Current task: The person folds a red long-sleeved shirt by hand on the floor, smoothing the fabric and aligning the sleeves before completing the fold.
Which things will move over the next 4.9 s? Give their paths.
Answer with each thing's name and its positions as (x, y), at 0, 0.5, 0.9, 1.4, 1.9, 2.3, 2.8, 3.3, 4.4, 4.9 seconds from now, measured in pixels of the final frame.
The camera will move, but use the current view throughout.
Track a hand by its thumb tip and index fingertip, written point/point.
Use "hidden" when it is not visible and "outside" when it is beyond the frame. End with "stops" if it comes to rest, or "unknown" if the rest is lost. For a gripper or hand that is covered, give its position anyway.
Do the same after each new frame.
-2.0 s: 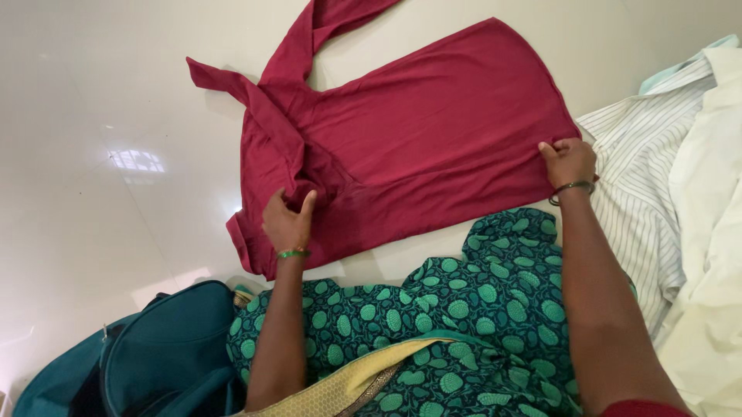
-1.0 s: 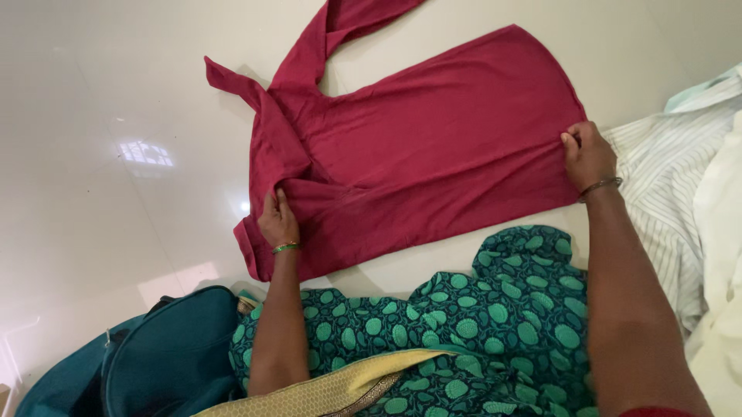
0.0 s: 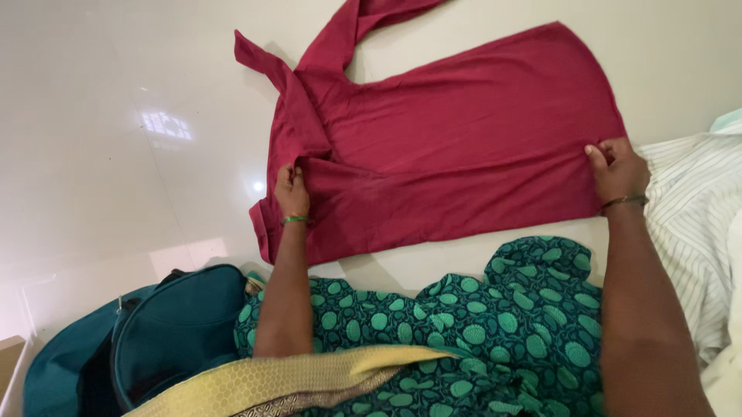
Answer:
red long-sleeved shirt: (446, 148) (449, 144) (447, 145) (442, 142) (439, 139) (439, 141) (441, 145) (438, 143) (435, 145) (430, 147)
left hand: (298, 168)/(297, 165) (281, 156)/(295, 156) (322, 144)/(315, 142) (320, 143)/(292, 134) (307, 141)/(304, 143) (301, 161)/(283, 143) (323, 210)/(309, 185) (314, 203)/(300, 180) (365, 218)/(354, 189) (366, 218)/(354, 188)
right hand: (589, 150)/(603, 152) (595, 150)/(608, 155) (595, 153)/(603, 156) (590, 150)/(602, 153) (589, 148)/(599, 148) (602, 146)/(613, 150) (605, 143)/(613, 150) (600, 138)/(620, 126) (534, 170)/(561, 138) (529, 169)/(559, 138)

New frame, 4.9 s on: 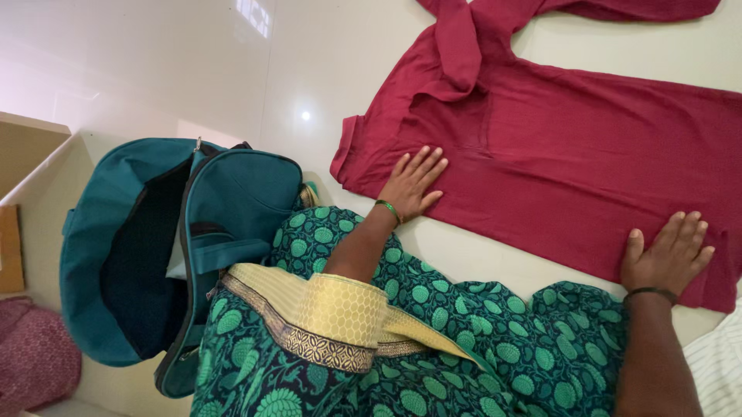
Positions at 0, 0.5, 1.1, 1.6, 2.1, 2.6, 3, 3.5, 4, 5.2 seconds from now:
left hand: (440, 193)/(444, 159) (417, 179)/(418, 147) (418, 176)/(414, 142) (420, 177)/(416, 143) (417, 176)/(413, 142) (419, 172)/(415, 138) (421, 172)/(417, 138) (422, 172)/(418, 137) (417, 174)/(413, 140) (538, 232)/(551, 197)
right hand: (635, 228)/(683, 214) (632, 233)/(682, 215) (531, 199)/(574, 171) (514, 205)/(541, 173) (647, 237)/(695, 215) (739, 280)/outside (688, 290)/(694, 290) (695, 296)/(700, 296) (610, 217)/(652, 196) (644, 231)/(704, 224)

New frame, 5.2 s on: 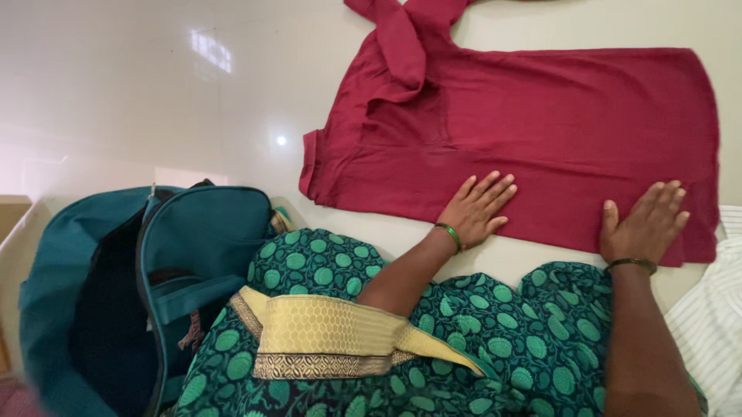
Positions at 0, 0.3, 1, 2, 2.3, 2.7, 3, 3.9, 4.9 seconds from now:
left hand: (509, 218)/(515, 182) (417, 186)/(412, 152) (389, 185)/(379, 152) (397, 215)/(378, 172) (398, 217)/(380, 174) (392, 239)/(387, 198) (385, 228)/(390, 205) (381, 244)/(385, 222) (443, 287)/(425, 280)
right hand: (607, 200)/(661, 184) (611, 200)/(667, 185) (614, 210)/(667, 191) (560, 226)/(606, 201) (582, 233)/(636, 220) (562, 250)/(608, 227) (569, 261)/(587, 238) (572, 280)/(567, 253) (535, 293)/(552, 291)

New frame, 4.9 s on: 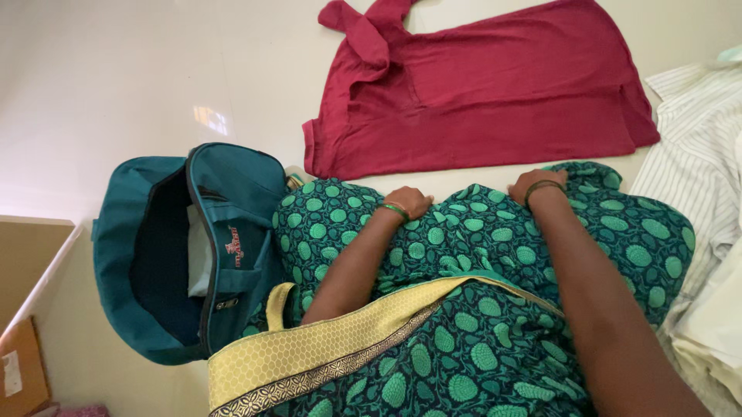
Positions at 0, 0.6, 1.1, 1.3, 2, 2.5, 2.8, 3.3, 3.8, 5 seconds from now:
left hand: (432, 197)/(418, 203) (428, 211)/(421, 212) (429, 205)/(420, 209) (428, 203)/(419, 208) (428, 200)/(419, 205) (404, 162)/(405, 159) (381, 133)/(371, 111) (364, 146)/(341, 122) (359, 156)/(362, 153) (321, 97)/(326, 98)
right hand: (510, 186)/(526, 186) (525, 200)/(537, 198) (529, 181)/(562, 171) (528, 182)/(555, 187) (522, 176)/(547, 185) (537, 157)/(567, 150) (502, 126)/(525, 104) (542, 115)/(580, 92) (563, 124)/(569, 124) (345, 75)/(340, 77)

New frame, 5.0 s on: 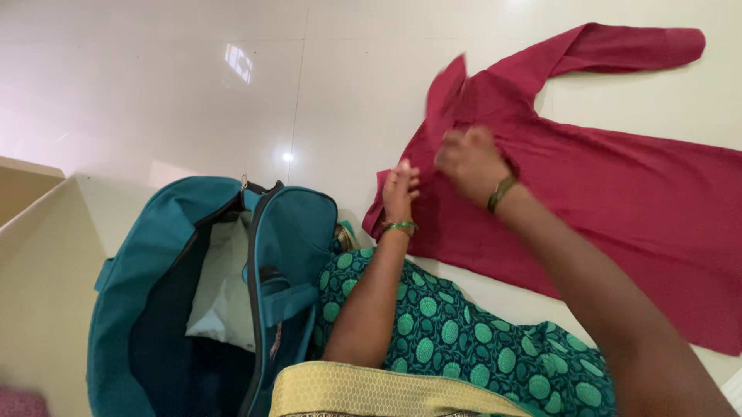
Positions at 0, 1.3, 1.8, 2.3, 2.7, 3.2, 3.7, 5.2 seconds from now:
red long-sleeved shirt: (562, 203) (561, 207) (564, 212) (564, 210) (564, 207) (560, 214) stops
left hand: (405, 166)/(409, 164) (437, 182)/(421, 165) (442, 183)/(457, 209) (427, 186)/(447, 204) (419, 212)/(420, 215) (421, 233)/(422, 237) (423, 228)/(420, 234) (410, 243)/(399, 234)
right hand: (451, 170)/(444, 166) (458, 101)/(455, 90) (728, 99)/(729, 104) outside (712, 340)/(738, 348) (739, 358)/outside outside outside

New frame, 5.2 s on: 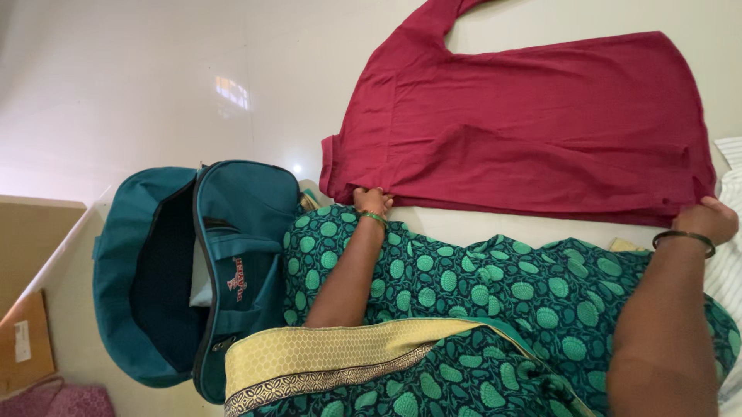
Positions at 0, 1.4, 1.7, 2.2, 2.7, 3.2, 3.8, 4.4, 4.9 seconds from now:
red long-sleeved shirt: (516, 130) (509, 117) (509, 113) (508, 118) (502, 118) stops
left hand: (379, 189)/(370, 184) (425, 172)/(413, 136) (427, 177)/(415, 143) (430, 178)/(419, 144) (427, 177)/(415, 143) (428, 177)/(415, 143) (475, 161)/(475, 133) (422, 171)/(416, 140) (408, 193)/(412, 184)
right hand: (706, 191)/(707, 189) (459, 175)/(462, 148) (425, 163)/(421, 134) (466, 151)/(480, 119) (507, 159)/(523, 128) (543, 163)/(569, 135) (537, 162)/(564, 135) (539, 163)/(567, 136) (597, 175)/(628, 163)

